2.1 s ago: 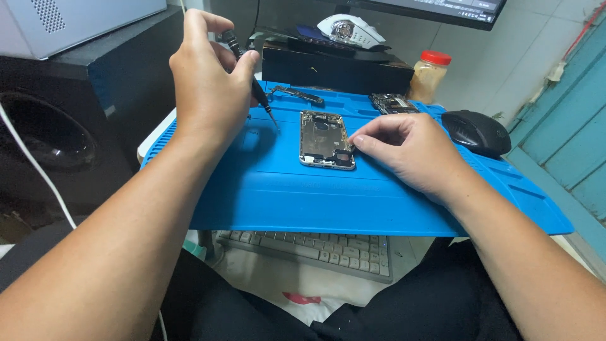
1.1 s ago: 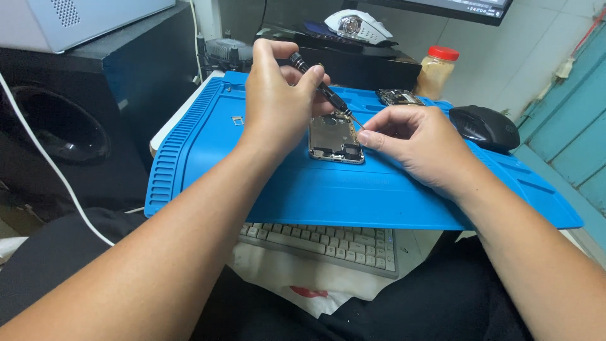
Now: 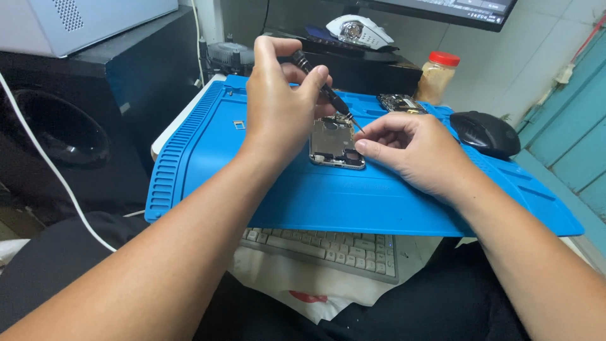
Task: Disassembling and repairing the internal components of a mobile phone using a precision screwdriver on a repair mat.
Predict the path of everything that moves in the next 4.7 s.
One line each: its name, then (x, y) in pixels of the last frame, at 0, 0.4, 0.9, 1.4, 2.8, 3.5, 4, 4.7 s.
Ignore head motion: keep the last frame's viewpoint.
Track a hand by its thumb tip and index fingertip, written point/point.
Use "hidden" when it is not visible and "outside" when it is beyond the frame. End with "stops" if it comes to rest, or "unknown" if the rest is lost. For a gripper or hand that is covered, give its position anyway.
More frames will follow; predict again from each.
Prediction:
black precision screwdriver: (327, 91) (334, 88) (350, 97) (353, 101) (376, 94) (379, 100) (378, 98) (376, 95)
left hand: (323, 68)/(300, 49) (331, 47)/(314, 24) (361, 69)/(349, 41) (365, 74)/(355, 45) (389, 92)/(402, 44) (376, 85)/(406, 46) (385, 90)/(404, 46) (382, 87)/(399, 47)
right hand: (356, 146)/(354, 142) (363, 141)/(360, 144) (363, 145)/(359, 144) (363, 144)/(362, 144) (365, 145)/(366, 142) stops

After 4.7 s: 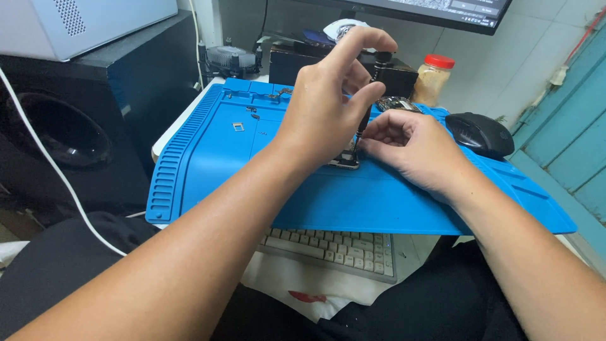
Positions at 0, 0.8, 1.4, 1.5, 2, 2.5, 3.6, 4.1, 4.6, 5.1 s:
black precision screwdriver: (370, 97) (210, 12) (236, 25) (241, 30) (277, 36) (284, 48) (275, 63) (291, 87) (256, 61) (275, 93)
open silver phone housing: (345, 156) (319, 132) (337, 148) (335, 146) (339, 141) (339, 141) (339, 141) (339, 141) (306, 137) (309, 145)
narrow phone logic board: (285, 92) (285, 92) (285, 92) (285, 92) (285, 92) (285, 92) (308, 84) (329, 99) (294, 70) (309, 110)
left hand: (377, 89)/(392, 50) (210, 12)/(206, 27) (232, 27)/(227, 2) (238, 26)/(236, 12) (272, 40)/(292, 50) (282, 56)/(278, 53) (294, 72)/(298, 72) (317, 110)/(317, 95) (280, 84)/(272, 79) (295, 121)/(287, 117)
right hand: (362, 146)/(361, 140) (297, 145)/(343, 106) (361, 165)/(333, 121) (360, 162)/(329, 122) (304, 44)/(299, 52) (313, 54)/(310, 71) (321, 97)/(323, 77) (337, 107)/(343, 75) (318, 139)/(310, 131) (314, 150)/(323, 156)

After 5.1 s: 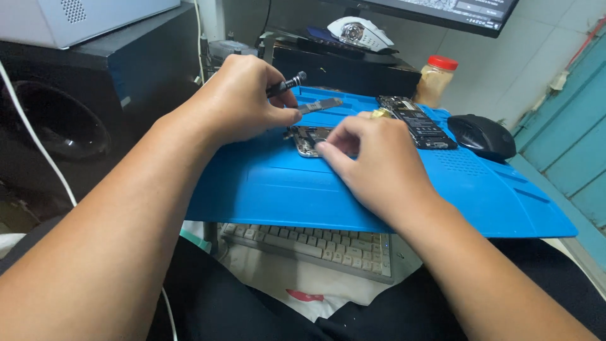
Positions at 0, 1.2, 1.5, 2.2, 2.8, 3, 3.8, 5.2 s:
black precision screwdriver: (279, 88) (304, 103) (306, 106) (302, 108) (276, 84) (275, 84) (288, 87) (234, 35)
open silver phone housing: (312, 142) (306, 149) (307, 147) (307, 145) (336, 143) (336, 143) (352, 128) (339, 152)
narrow phone logic board: (314, 106) (320, 127) (321, 129) (322, 130) (334, 134) (334, 134) (345, 114) (324, 137)
left hand: (299, 117)/(290, 113) (302, 131)/(305, 131) (306, 131)/(307, 133) (315, 130)/(316, 117) (293, 92)/(286, 95) (292, 90)/(272, 102) (317, 115)/(303, 99) (257, 41)/(260, 44)
right hand: (318, 147)/(327, 153) (315, 136)/(315, 151) (316, 136)/(316, 152) (327, 139)/(319, 144) (324, 157)/(319, 124) (326, 157)/(316, 131) (320, 131)/(332, 102) (341, 143)/(341, 144)

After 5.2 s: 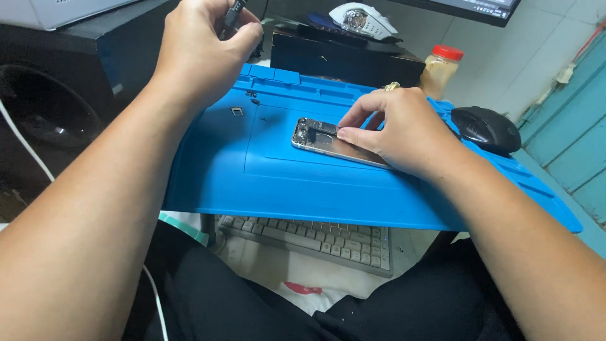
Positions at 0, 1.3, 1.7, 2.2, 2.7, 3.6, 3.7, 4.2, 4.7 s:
black precision screwdriver: (230, 19) outside (214, 28) (239, 64) (224, 45) (175, 2) stops
open silver phone housing: (339, 144) (336, 147) (336, 147) (345, 140) (333, 135) (329, 137) stops
tiny metal bracket: (255, 101) (255, 101) (255, 101) (255, 101) (255, 101) (255, 101) (255, 101) (255, 101) (268, 99)
left hand: (254, 25)/(258, 29) outside/(226, 13) outside/(221, 22) (263, 63)/(258, 80) (243, 36)/(236, 35) outside/(192, 2) outside outside outside
right hand: (341, 134)/(341, 135) (279, 117)/(282, 113) (280, 110)/(289, 99) (361, 157)/(354, 126) (338, 142)/(329, 113) (258, 109)/(268, 113) (247, 91)/(256, 96) (262, 83)/(266, 84) (262, 94)/(266, 100)

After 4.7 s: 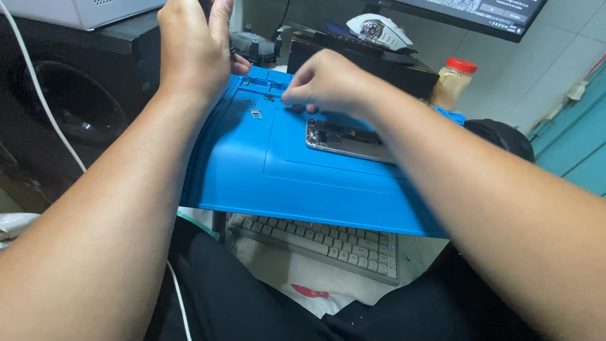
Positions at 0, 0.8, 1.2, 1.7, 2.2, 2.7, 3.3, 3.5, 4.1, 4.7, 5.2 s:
black precision screwdriver: (208, 11) (237, 42) (250, 55) (258, 51) (315, 63) (313, 68) (313, 68) (313, 68) (313, 61) (341, 69) (343, 70)
tiny metal bracket: (286, 104) (245, 90) stops
left hand: outside outside/(241, 36) (266, 47)/(262, 53) (272, 42)/(270, 48) (336, 48)/(317, 62) (328, 45)/(306, 66) (328, 47)/(306, 66) (329, 48)/(307, 66) (330, 48)/(318, 56) (357, 68)/(351, 17) (358, 76)/(354, 21)
right hand: (281, 99)/(284, 105) (260, 70)/(257, 67) (361, 150)/(365, 118) (353, 147)/(349, 115) (336, 126)/(341, 116) (341, 120)/(349, 120) (342, 116)/(351, 121) (342, 116)/(351, 121) (351, 130)/(345, 118) (348, 135)/(350, 132) (350, 136)/(349, 134)

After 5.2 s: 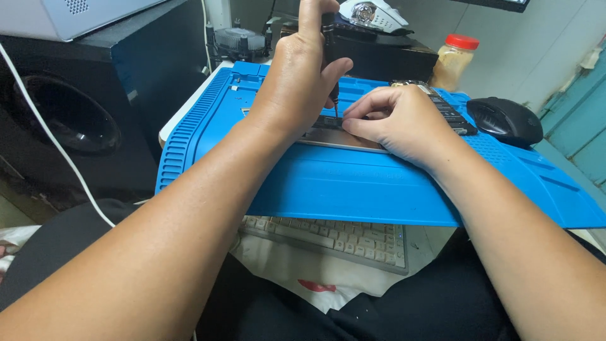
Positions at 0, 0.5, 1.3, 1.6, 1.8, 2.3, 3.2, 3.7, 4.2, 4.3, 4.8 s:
black precision screwdriver: (330, 59) (347, 61) (352, 65) (351, 67) (352, 64) (352, 68) (326, 58) (313, 53) (287, 37) (289, 36) (297, 35)
open silver phone housing: (341, 135) (341, 135) (341, 135) (341, 135) (341, 135) (341, 135) (336, 138) (354, 89) (332, 66) (335, 65) (338, 65)
narrow phone logic board: (329, 122) (329, 122) (329, 122) (329, 122) (329, 122) (329, 122) (325, 121) (358, 59) (342, 47) (344, 47) (349, 49)
left hand: (347, 63)/(338, 5) (353, 61)/(365, 8) (360, 55)/(370, 17) (356, 57)/(371, 17) (366, 55)/(375, 15) (349, 51)/(375, 12) outside (341, 70)/(327, 85) (313, 44)/(298, 64) (315, 44)/(300, 65) (323, 41)/(305, 63)
right hand: (344, 127)/(343, 125) (344, 127)/(344, 124) (345, 126)/(343, 124) (345, 126)/(343, 124) (346, 125)/(343, 125) (345, 125)/(342, 124) (322, 151)/(338, 119) (333, 88)/(338, 72) (361, 86)/(341, 62) (362, 87)/(343, 62) (362, 90)/(346, 69)

